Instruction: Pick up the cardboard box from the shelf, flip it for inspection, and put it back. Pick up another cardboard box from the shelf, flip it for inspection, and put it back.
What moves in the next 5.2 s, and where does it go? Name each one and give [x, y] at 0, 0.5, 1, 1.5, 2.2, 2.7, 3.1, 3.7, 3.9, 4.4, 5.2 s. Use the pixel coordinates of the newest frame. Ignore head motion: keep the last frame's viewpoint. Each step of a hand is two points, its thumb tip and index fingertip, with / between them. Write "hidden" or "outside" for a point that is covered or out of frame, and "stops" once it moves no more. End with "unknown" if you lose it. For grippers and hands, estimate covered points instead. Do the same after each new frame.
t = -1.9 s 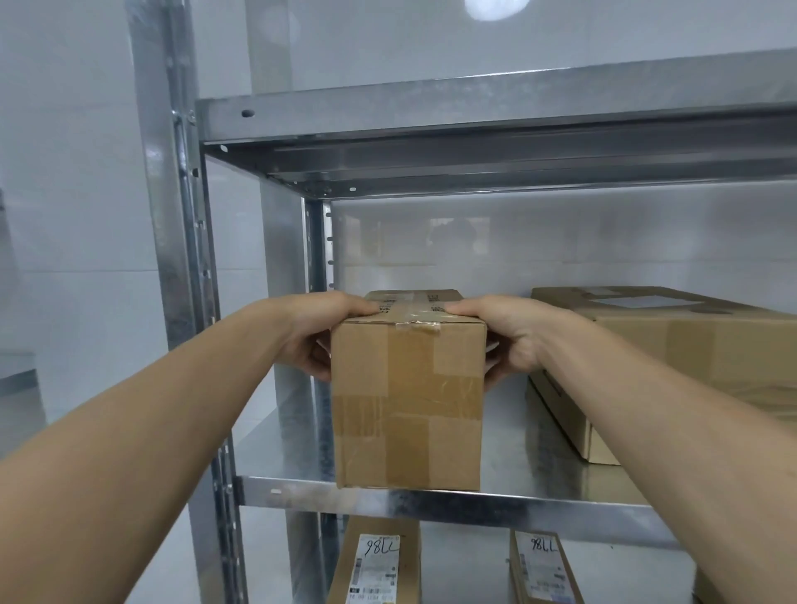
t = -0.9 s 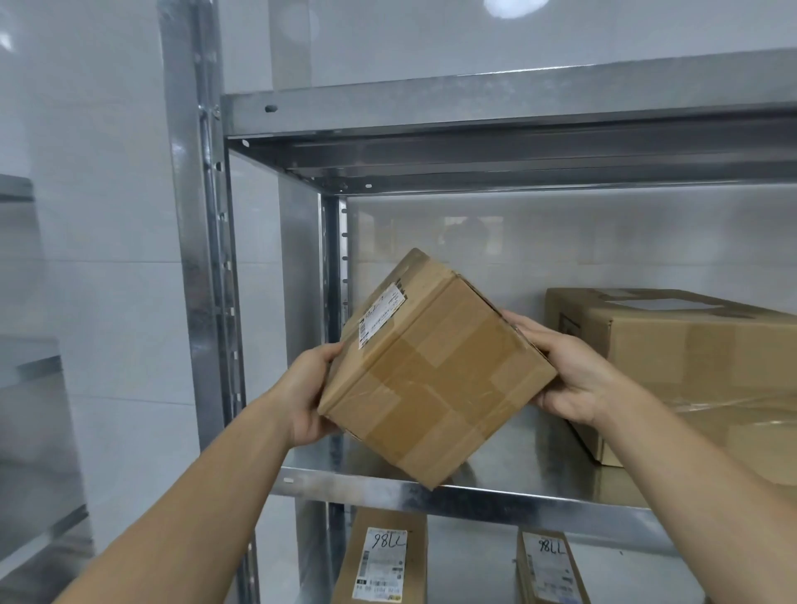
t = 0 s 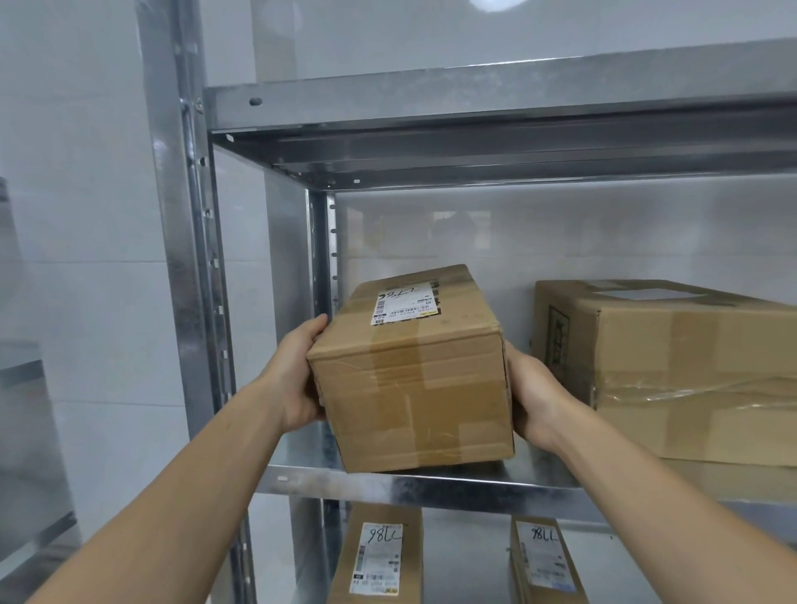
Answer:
small taped cardboard box with white label: [411, 370] [405, 387] [397, 379] [396, 370] [388, 364] stops
left hand: [325, 319]/[355, 334] [339, 339]/[361, 336] [334, 331]/[354, 332] [344, 324]/[362, 327] [357, 238]/[368, 241] [529, 236]/[533, 243] [570, 277]/[559, 288] [576, 322]/[606, 329] [577, 319]/[604, 327] [574, 318]/[607, 331] [584, 316]/[612, 330]
right hand: [488, 330]/[462, 344] [480, 350]/[458, 355] [470, 334]/[433, 355] [459, 329]/[425, 344] [495, 283]/[483, 297] [693, 225]/[674, 237] outside [767, 309]/[727, 335] [750, 312]/[715, 335] [745, 318]/[708, 334] [766, 296]/[715, 344]

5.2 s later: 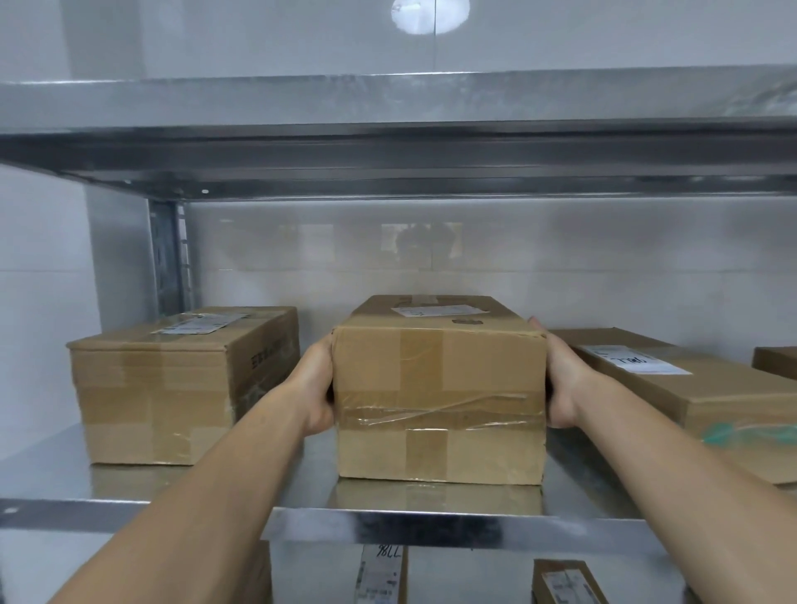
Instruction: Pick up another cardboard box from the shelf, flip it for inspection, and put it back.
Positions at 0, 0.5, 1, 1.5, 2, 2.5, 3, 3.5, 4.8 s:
larger cardboard box with printed product drawing and 8825 label: [440, 389] [440, 365] [443, 339] [443, 324] [437, 342] [442, 339] [435, 325] [440, 313] [433, 345]
left hand: [356, 332]/[381, 345] [357, 316]/[382, 333] [337, 312]/[374, 329] [336, 301]/[369, 317] [340, 314]/[380, 324] [342, 314]/[382, 323] [322, 326]/[358, 323] [329, 304]/[351, 316] [326, 337]/[354, 355]
right hand: [525, 312]/[491, 358] [519, 307]/[495, 332] [532, 305]/[501, 323] [546, 287]/[498, 311] [535, 296]/[487, 313] [534, 303]/[490, 314] [525, 305]/[500, 314] [528, 297]/[506, 309] [562, 288]/[509, 314]

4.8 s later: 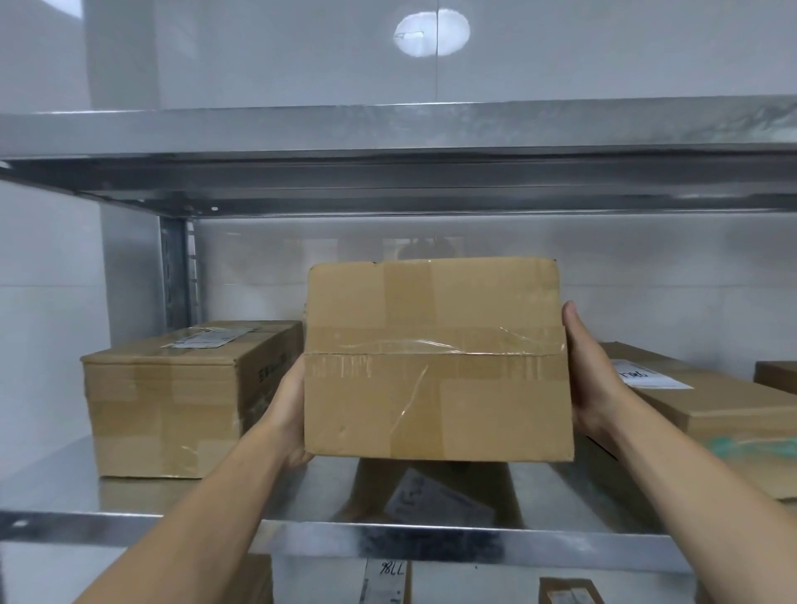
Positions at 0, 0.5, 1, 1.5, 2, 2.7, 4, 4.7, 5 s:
larger cardboard box with printed product drawing and 8825 label: [437, 359] [436, 378] [437, 389] [443, 382] [443, 341] [447, 328] [452, 310] [436, 335] [445, 340]
left hand: [332, 352]/[360, 369] [330, 355]/[358, 375] [330, 360]/[356, 378] [323, 322]/[367, 344] [335, 333]/[366, 325] [342, 336]/[352, 313] [346, 344]/[366, 318] [353, 371]/[364, 333] [356, 377]/[368, 345]
right hand: [562, 304]/[511, 328] [565, 303]/[515, 331] [554, 290]/[508, 320] [525, 329]/[528, 336] [542, 332]/[520, 300] [536, 322]/[522, 306] [550, 313]/[554, 298] [505, 314]/[497, 306] [511, 310]/[487, 333]

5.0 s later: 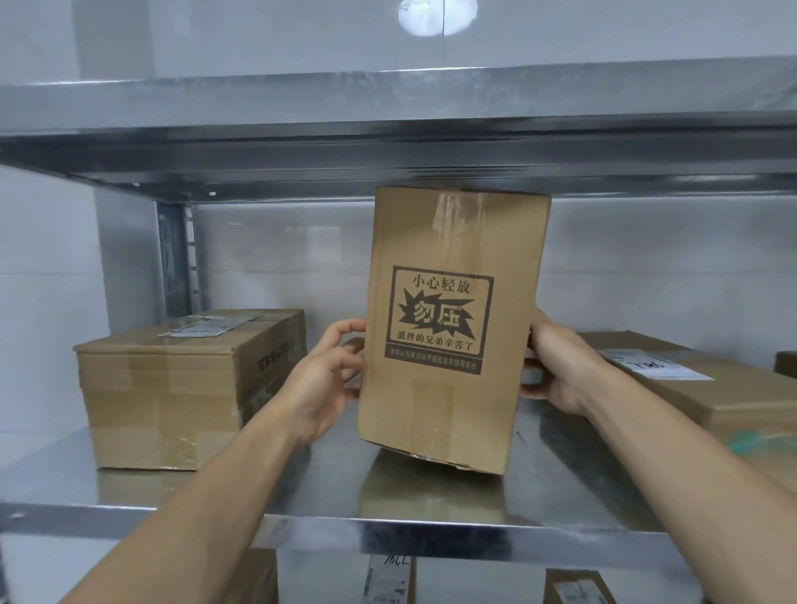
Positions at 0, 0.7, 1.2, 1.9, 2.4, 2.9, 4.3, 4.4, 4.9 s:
larger cardboard box with printed product drawing and 8825 label: [452, 329] [448, 315] [454, 314] [452, 318] [496, 320] [509, 323] [464, 344] [466, 338] [458, 323]
left hand: [359, 367]/[371, 334] [356, 289]/[400, 310] [364, 288]/[404, 320] [401, 213]/[431, 283] [435, 288]/[458, 271] [411, 285]/[412, 308] [379, 319]/[407, 338] [371, 317]/[406, 339] [379, 297]/[408, 312]
right hand: [521, 298]/[496, 322] [523, 279]/[501, 302] [525, 282]/[498, 317] [505, 329]/[475, 339] [533, 347]/[505, 346] [545, 349]/[553, 382] [541, 308]/[508, 322] [538, 302]/[518, 326] [515, 307]/[504, 334]

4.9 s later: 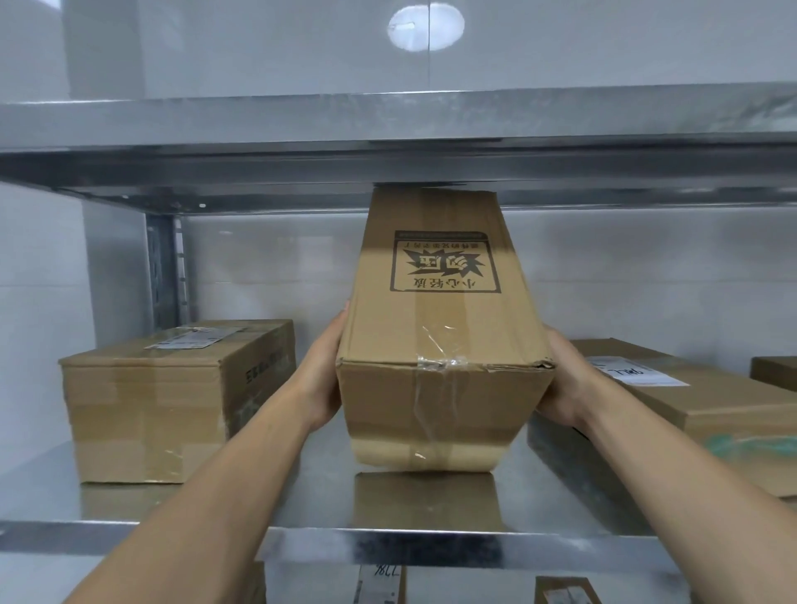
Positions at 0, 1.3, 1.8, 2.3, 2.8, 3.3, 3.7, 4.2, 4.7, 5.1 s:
larger cardboard box with printed product drawing and 8825 label: [441, 333] [442, 341] [464, 322] [444, 342] [440, 338] [451, 332] [432, 347] [429, 355] [442, 335] [446, 320]
left hand: [364, 308]/[392, 322] [384, 262]/[404, 286] [378, 285]/[389, 307] [366, 308]/[381, 318] [354, 308]/[387, 329] [361, 285]/[394, 310] [343, 295]/[379, 324] [344, 287]/[371, 326] [322, 280]/[328, 282] [332, 272]/[359, 292]
right hand: [497, 317]/[485, 343] [536, 340]/[478, 325] [479, 412]/[477, 361] [483, 427]/[475, 346] [547, 329]/[489, 343] [560, 286]/[519, 306] [518, 301]/[521, 300] [514, 304]/[533, 301] [528, 309]/[537, 296] [587, 276]/[538, 296]

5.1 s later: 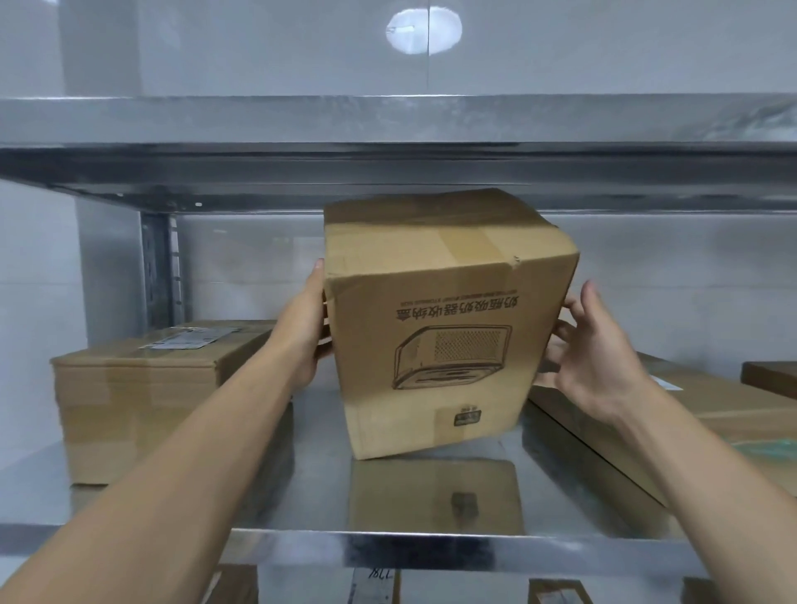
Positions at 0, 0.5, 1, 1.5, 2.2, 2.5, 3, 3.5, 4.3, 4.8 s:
larger cardboard box with printed product drawing and 8825 label: [443, 323] [446, 322] [436, 343] [428, 397] [431, 417] [432, 416] [435, 418] [435, 419] [432, 416] [427, 367]
left hand: [330, 274]/[357, 294] [337, 298]/[372, 308] [334, 328]/[362, 341] [317, 321]/[361, 344] [327, 338]/[368, 370] [353, 305]/[349, 354] [372, 335]/[368, 355] [369, 339]/[365, 358] [371, 330]/[371, 349] [374, 315]/[356, 334]
right hand: [584, 281]/[535, 300] [573, 298]/[515, 311] [556, 300]/[504, 341] [548, 317]/[523, 353] [535, 333]/[490, 372] [505, 312]/[497, 369] [481, 340]/[488, 363] [484, 342]/[488, 363] [484, 335]/[490, 360] [483, 314]/[485, 339]

